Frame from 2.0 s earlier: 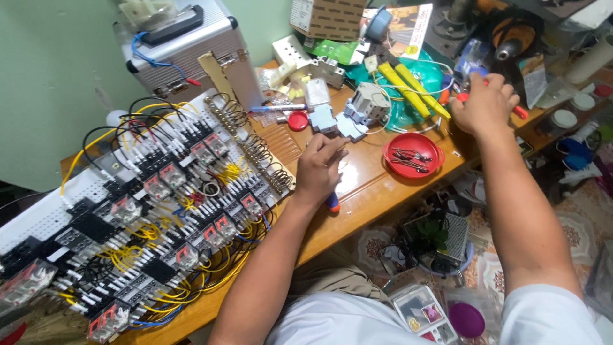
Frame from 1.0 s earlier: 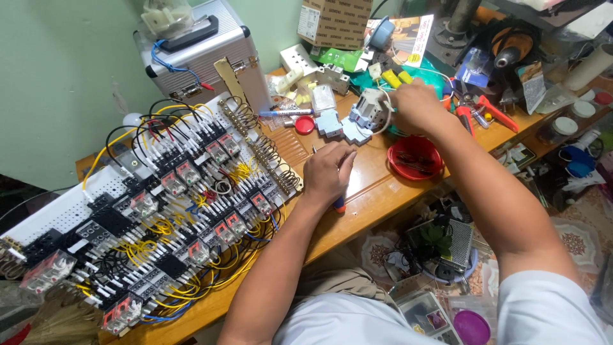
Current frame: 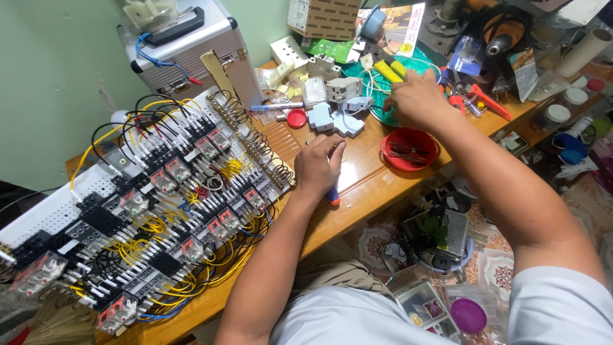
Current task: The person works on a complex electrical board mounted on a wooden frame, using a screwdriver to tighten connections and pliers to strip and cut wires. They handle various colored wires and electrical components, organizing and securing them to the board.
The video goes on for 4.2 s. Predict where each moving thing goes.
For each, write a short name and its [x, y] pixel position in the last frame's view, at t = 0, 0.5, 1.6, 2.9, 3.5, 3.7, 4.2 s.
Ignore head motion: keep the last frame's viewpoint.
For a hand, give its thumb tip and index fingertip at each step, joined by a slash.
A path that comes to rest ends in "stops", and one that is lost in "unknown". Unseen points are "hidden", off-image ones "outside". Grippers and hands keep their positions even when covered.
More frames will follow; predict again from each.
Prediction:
long white sleeve tubing: [375, 91] [375, 91] [375, 91] [375, 91] [369, 117] [379, 111] [383, 104]
green plastic bag: [393, 88] [391, 76] [387, 91] [380, 96] [392, 93] stops
right hand: [398, 109]/[393, 111] [373, 111]/[380, 109] [391, 81]/[388, 83] [387, 65]/[381, 71] [387, 133]/[379, 117] [382, 126]/[382, 115] [403, 95]/[403, 93]

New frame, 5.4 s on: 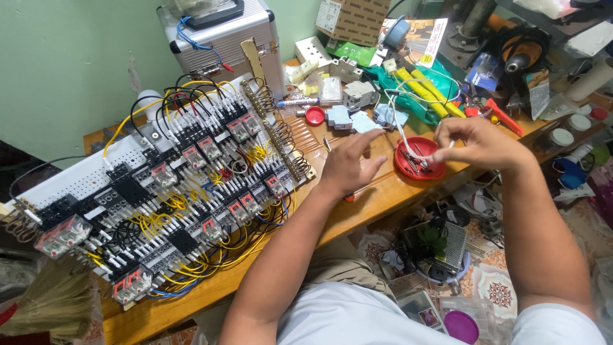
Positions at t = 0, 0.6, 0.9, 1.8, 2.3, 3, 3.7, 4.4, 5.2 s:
long white sleeve tubing: [404, 142] [411, 138] [424, 90] [380, 105] [400, 112] [373, 112] [358, 113] [340, 117] [338, 114]
short yellow wire: hidden hidden hidden [333, 127] [252, 95] [176, 71] [205, 71] [208, 73] [222, 79]
left hand: [384, 158]/[383, 132] [389, 157]/[392, 143] [356, 126]/[354, 119] [342, 126]/[343, 120] [266, 89]/[259, 75] [158, 70]/[183, 59] [198, 76]/[206, 70] [199, 81]/[209, 74] [207, 83]/[219, 77]
right hand: [436, 157]/[450, 153] [442, 128]/[439, 124] [508, 59]/[500, 68] [354, 119]/[345, 104] [285, 86]/[286, 79] [256, 49]/[247, 47] [237, 66]/[227, 55] [235, 79]/[233, 81] [233, 67]/[226, 64]

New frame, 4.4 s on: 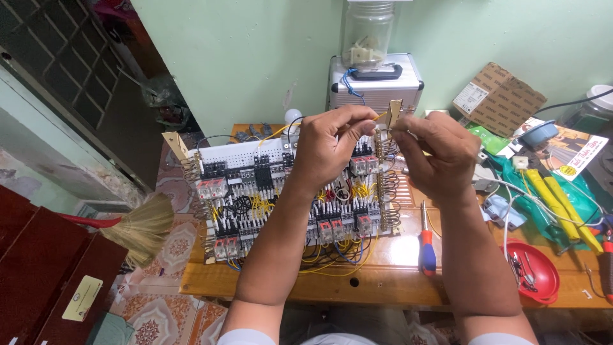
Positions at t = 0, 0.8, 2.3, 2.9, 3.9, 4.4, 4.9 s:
red-handled wire cutters: [608, 247] [608, 247] [608, 247] [608, 247] [608, 247] [595, 248] [567, 250]
long white sleeve tubing: [506, 190] [509, 188] [499, 144] [523, 185] [513, 194] stops
short yellow wire: [379, 116] [389, 124] [360, 106] [330, 113] [328, 90] [363, 105] [382, 111]
left hand: [370, 119]/[379, 117] [377, 123]/[388, 122] [357, 119]/[360, 102] [340, 107]/[344, 104] [324, 101]/[331, 94] [356, 113]/[360, 110] [378, 117]/[383, 113]
right hand: [397, 127]/[394, 127] [402, 118]/[398, 115] [539, 75]/[538, 73] [568, 179]/[590, 166] outside unknown

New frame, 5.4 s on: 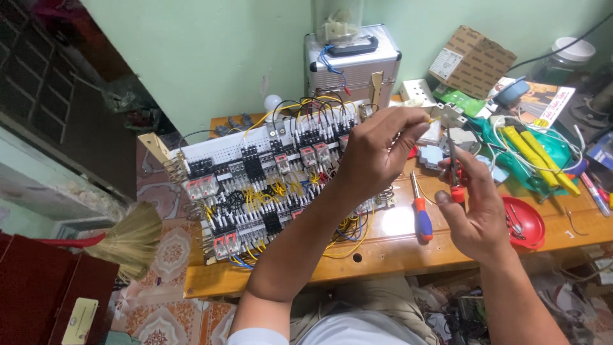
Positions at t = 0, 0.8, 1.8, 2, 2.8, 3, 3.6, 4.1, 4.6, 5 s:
red-handled wire cutters: [456, 182] [427, 191] [385, 189] [394, 186] [224, 292] [227, 294] [230, 287] [229, 306] [222, 322] [230, 290]
short yellow wire: [427, 121] [402, 93] [250, 195] [244, 195] [188, 293] [188, 296] [191, 299] [194, 302] [180, 320] [183, 302]
left hand: [426, 129]/[427, 121] [395, 100]/[402, 98] [248, 197]/[253, 194] [245, 199]/[250, 196] [199, 290]/[200, 285] [198, 291]/[203, 291] [201, 291]/[205, 289] [199, 299]/[209, 302] [191, 315]/[199, 313] [183, 309]/[192, 300]
right hand: [443, 194]/[455, 150] [411, 200]/[410, 178] [372, 178]/[379, 166] [387, 183]/[387, 163] [234, 305]/[205, 279] [234, 306]/[205, 281] [238, 303]/[208, 278] [232, 323]/[202, 292] outside/[194, 311] [224, 281]/[211, 265]

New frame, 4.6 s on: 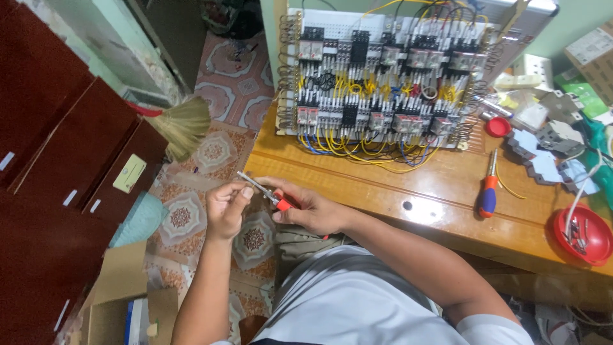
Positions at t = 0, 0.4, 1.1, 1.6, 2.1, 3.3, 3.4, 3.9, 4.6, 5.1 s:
red-handled wire cutters: [280, 201] [291, 181] [316, 176] outside outside outside stops
short yellow wire: [241, 188] [249, 174] [281, 169] [302, 167] [375, 177] [373, 174] stops
blue and white marker pen: [490, 107] [490, 107] [490, 107] [490, 107] [490, 107] [536, 95] [569, 96] [581, 131] stops
left hand: [251, 187]/[256, 190] [248, 179]/[256, 176] [252, 179]/[254, 169] [300, 169]/[303, 166] [389, 177]/[390, 173] [386, 174]/[386, 171] [386, 175]/[386, 172] [384, 175]/[384, 174] [382, 175]/[383, 173] [385, 172]/[388, 171]
right hand: [275, 218]/[258, 183] [287, 171]/[276, 155] [312, 179]/[302, 166] outside outside [570, 108]/[555, 104] [594, 123]/[584, 112] [527, 101]/[517, 102] [511, 104]/[508, 111] [511, 107]/[508, 103]

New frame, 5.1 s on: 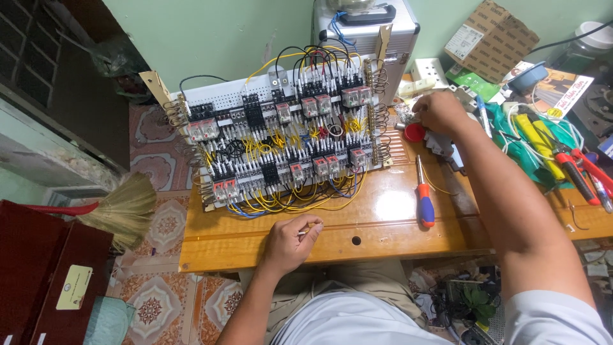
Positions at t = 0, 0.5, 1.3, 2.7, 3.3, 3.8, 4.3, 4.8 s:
red-handled wire cutters: [567, 163] [567, 163] [567, 163] [567, 163] [567, 163] [567, 163] [575, 165] [597, 179]
short yellow wire: [306, 231] [305, 232] [346, 195] [347, 202] [357, 192] [350, 200] [353, 203] [354, 205]
small metal crimp terminal: hidden [421, 98] [371, 182] [362, 191] [361, 193] hidden hidden hidden
left hand: [319, 225]/[323, 223] [319, 227]/[322, 224] [351, 191]/[356, 183] [360, 198]/[364, 191] [360, 201]/[367, 183] [344, 204]/[351, 190] [346, 212]/[352, 198] [345, 214]/[352, 199]
right hand: [419, 114]/[415, 111] [426, 99]/[426, 97] [375, 181]/[374, 172] [367, 190]/[365, 186] [360, 197]/[363, 188] [423, 185]/[427, 177] [566, 183]/[594, 147] [593, 185]/outside

